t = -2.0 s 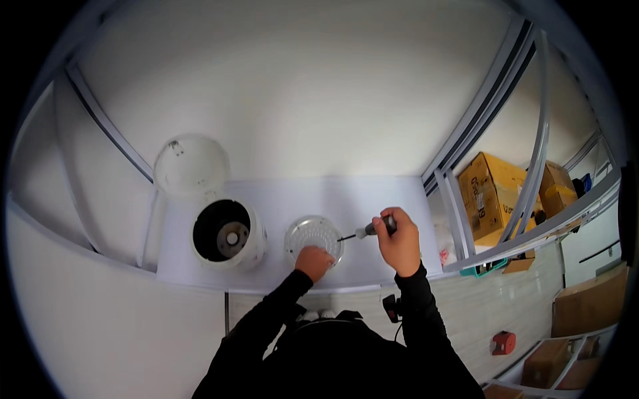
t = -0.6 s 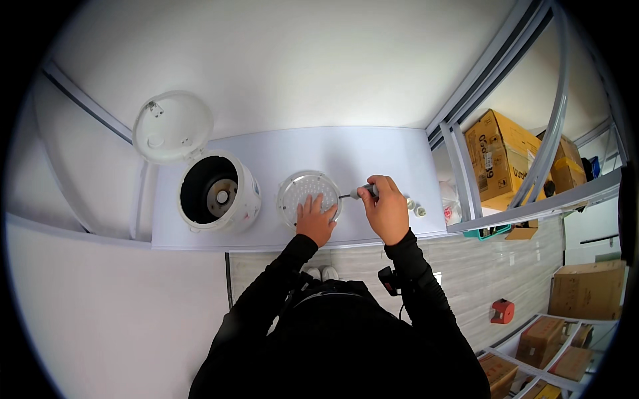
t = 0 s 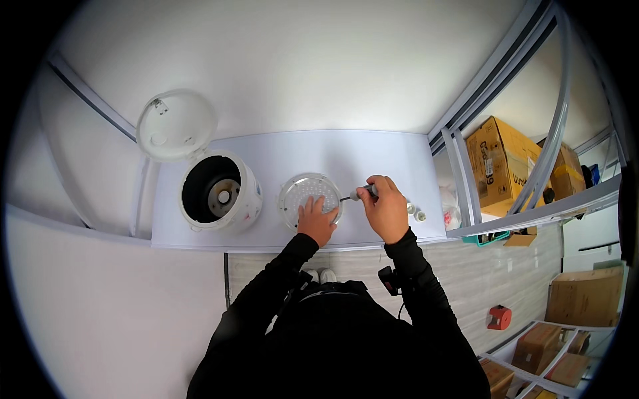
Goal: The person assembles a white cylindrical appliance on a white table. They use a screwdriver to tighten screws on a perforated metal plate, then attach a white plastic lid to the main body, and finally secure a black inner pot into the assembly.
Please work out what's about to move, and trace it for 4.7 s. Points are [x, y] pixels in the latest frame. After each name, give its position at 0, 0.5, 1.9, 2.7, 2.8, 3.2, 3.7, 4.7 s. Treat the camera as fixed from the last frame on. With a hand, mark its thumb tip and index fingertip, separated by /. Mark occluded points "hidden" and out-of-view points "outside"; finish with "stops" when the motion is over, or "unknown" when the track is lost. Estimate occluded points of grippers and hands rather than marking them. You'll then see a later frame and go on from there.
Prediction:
gray-handled screwdriver: [361, 194] [360, 193] [343, 194] [342, 208] stops
left hand: [333, 227]/[336, 210] [333, 228]/[337, 210] [332, 228]/[338, 212] [330, 229]/[325, 219] [331, 225]/[326, 214] [331, 226]/[332, 211] [327, 229]/[330, 215] [328, 225]/[329, 215]
right hand: [361, 190]/[369, 183] [360, 189]/[369, 182] [345, 196]/[345, 186] [342, 209]/[343, 195] [339, 207]/[340, 194] [342, 200]/[342, 191] [337, 205]/[338, 193] [337, 204]/[340, 190]

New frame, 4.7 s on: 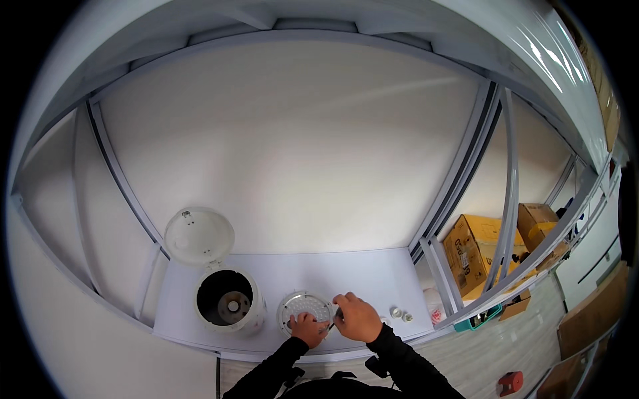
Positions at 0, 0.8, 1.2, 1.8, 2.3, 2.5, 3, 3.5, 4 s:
gray-handled screwdriver: [337, 315] [340, 313] [339, 312] [342, 310] [352, 301] [352, 305] [360, 313] [358, 310] [347, 315]
left hand: [326, 334]/[326, 326] [328, 330]/[328, 326] [327, 329]/[324, 329] [329, 331]/[327, 328] [327, 326]/[328, 328] [326, 326]/[327, 327] [323, 326]/[326, 327] [315, 330]/[316, 324] [301, 335]/[295, 324]
right hand: [336, 315]/[337, 303] [338, 315]/[339, 303] [340, 314]/[339, 303] [342, 304]/[346, 296] [356, 295]/[360, 290] [356, 298]/[361, 293] [363, 310]/[370, 304] [363, 317]/[369, 313] [349, 332]/[354, 319]

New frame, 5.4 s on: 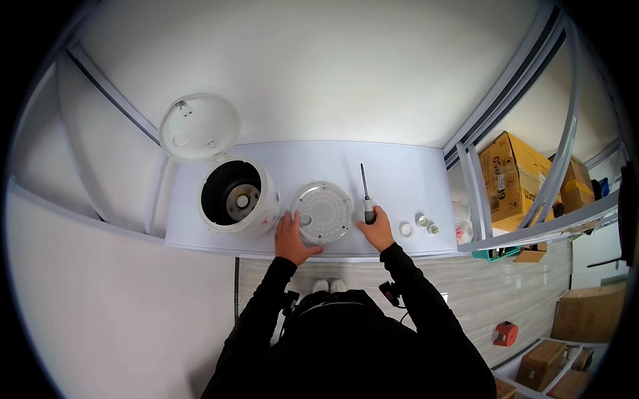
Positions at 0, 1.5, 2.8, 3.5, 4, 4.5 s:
gray-handled screwdriver: [367, 200] [402, 224] [408, 217] [405, 218] [410, 213] [360, 226]
round perforated metal plate: [323, 212] [367, 224] [380, 222] stops
left hand: [319, 248]/[296, 211] [358, 255]/[345, 217] [377, 253]/[356, 223] [376, 252]/[352, 224] [380, 246]/[359, 222] [328, 246]/[316, 236]
right hand: [359, 222]/[367, 212] [389, 242]/[399, 233] [405, 234]/[409, 225] [404, 235]/[407, 226] [413, 231]/[415, 223] [376, 244]/[369, 222]

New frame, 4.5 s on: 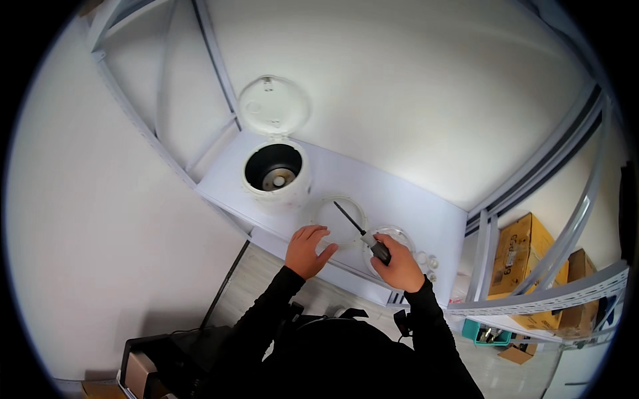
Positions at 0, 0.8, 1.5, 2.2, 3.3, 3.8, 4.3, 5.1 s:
gray-handled screwdriver: [366, 237] [233, 209] [278, 175] [288, 164] [287, 159] [287, 157] stops
left hand: [333, 247]/[326, 233] [214, 216]/[218, 209] [280, 185]/[281, 166] [285, 176]/[291, 152] [284, 172]/[285, 147] [283, 166]/[287, 149] [285, 162]/[294, 155] [286, 161]/[293, 157]
right hand: [374, 259]/[376, 237] [239, 229]/[241, 208] [267, 194]/[281, 178] [279, 177]/[292, 167] [281, 172]/[293, 167] [284, 164]/[288, 166] [277, 164]/[291, 152] [281, 172]/[296, 167]

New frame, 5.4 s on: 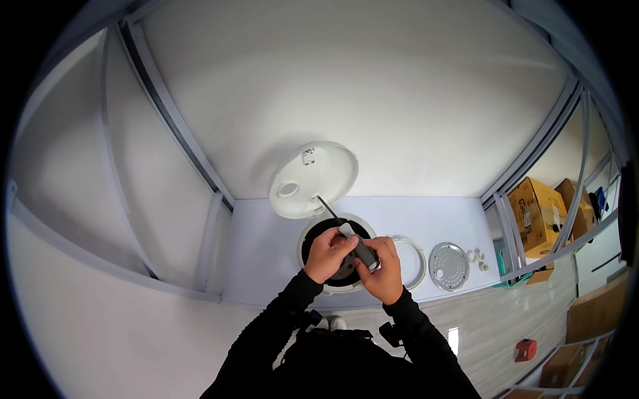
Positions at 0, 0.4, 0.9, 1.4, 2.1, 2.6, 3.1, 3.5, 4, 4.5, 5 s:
left hand: [353, 239]/[353, 232] [352, 240]/[350, 225] [353, 235]/[350, 222] [352, 237]/[349, 223] [350, 233]/[350, 226] [353, 234]/[349, 226] [354, 233]/[351, 223] [352, 233]/[349, 223] [352, 232]/[350, 222] [352, 229]/[352, 221] [338, 220]/[343, 216]
right hand: [357, 259]/[366, 240] [369, 250]/[367, 241] [356, 260]/[364, 240] [357, 255]/[363, 239] [353, 258]/[361, 239] [359, 253]/[365, 237] [360, 253]/[368, 237] [357, 255]/[366, 238] [360, 254]/[369, 235] [363, 253]/[369, 235] [364, 250]/[369, 236]

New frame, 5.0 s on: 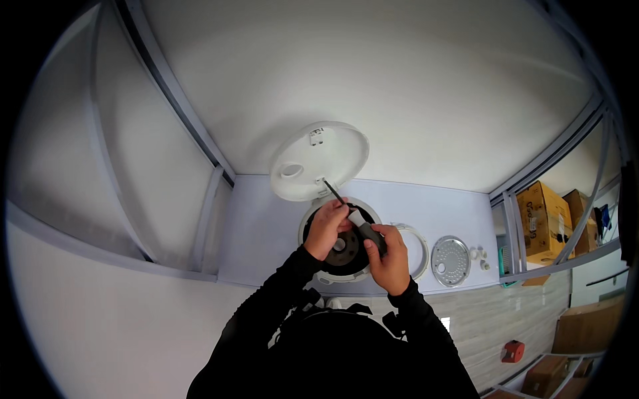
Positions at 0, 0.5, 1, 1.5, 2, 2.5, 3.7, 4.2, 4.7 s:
gray-handled screwdriver: [356, 217] [365, 227] [372, 224] [354, 218] [352, 217] [346, 222] stops
left hand: [342, 206]/[348, 201] [324, 186]/[330, 187] [325, 220]/[330, 221] [339, 215]/[335, 231] [343, 214]/[345, 226] [344, 215]/[346, 226] [340, 214]/[341, 232] [342, 215]/[345, 229] [342, 215]/[346, 230]
right hand: [368, 240]/[374, 227] [379, 248]/[385, 236] [387, 244]/[391, 234] [368, 237]/[373, 226] [365, 238]/[369, 229] [352, 247]/[358, 230] [354, 247]/[354, 234] [353, 250]/[356, 235] [348, 254]/[361, 228]

